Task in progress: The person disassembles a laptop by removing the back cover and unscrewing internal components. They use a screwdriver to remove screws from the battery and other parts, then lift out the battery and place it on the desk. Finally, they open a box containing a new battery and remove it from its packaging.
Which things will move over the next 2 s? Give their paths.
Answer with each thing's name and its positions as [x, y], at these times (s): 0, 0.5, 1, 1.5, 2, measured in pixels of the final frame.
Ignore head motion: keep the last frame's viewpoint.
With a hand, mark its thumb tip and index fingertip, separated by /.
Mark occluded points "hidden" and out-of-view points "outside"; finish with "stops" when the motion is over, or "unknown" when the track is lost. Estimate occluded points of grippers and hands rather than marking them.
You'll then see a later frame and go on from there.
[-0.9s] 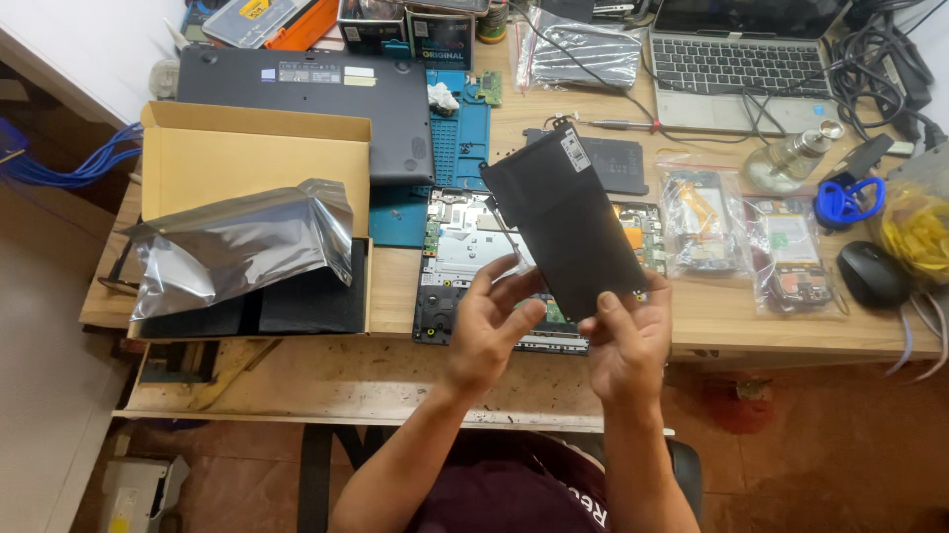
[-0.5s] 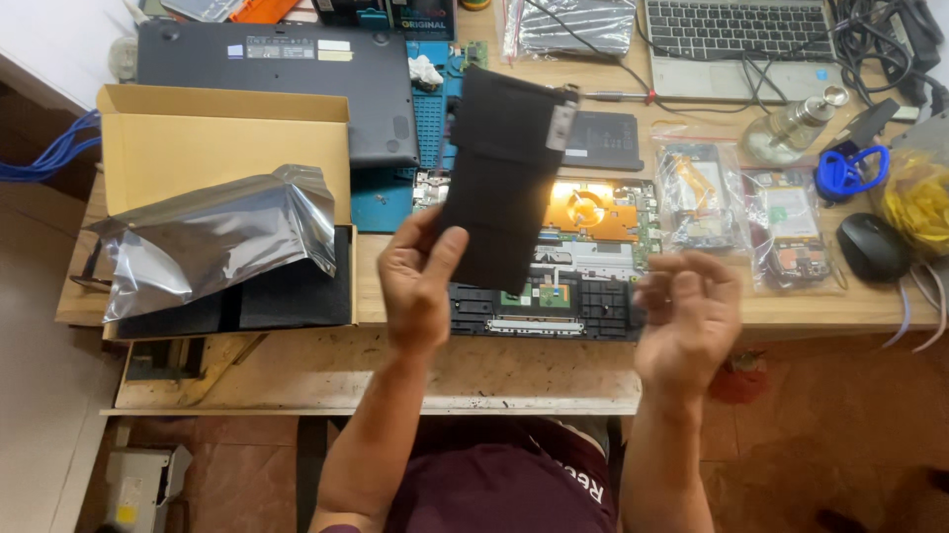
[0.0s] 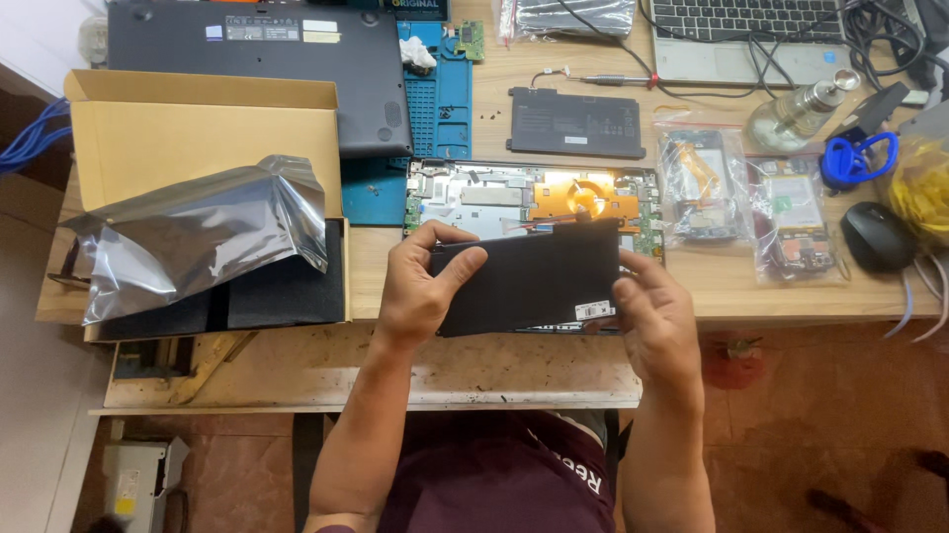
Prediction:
black laptop battery with white barcode sticker: [528, 280] [539, 284] [562, 240] [541, 342] [604, 288]
left hand: [482, 260]/[477, 250] [464, 266]/[464, 253] [540, 329]/[532, 323] [486, 333]/[505, 320] [446, 333]/[451, 327]
right hand: [632, 290]/[617, 259] [624, 302]/[624, 274] [527, 332]/[524, 317] [630, 338]/[636, 310] [674, 304]/[687, 286]

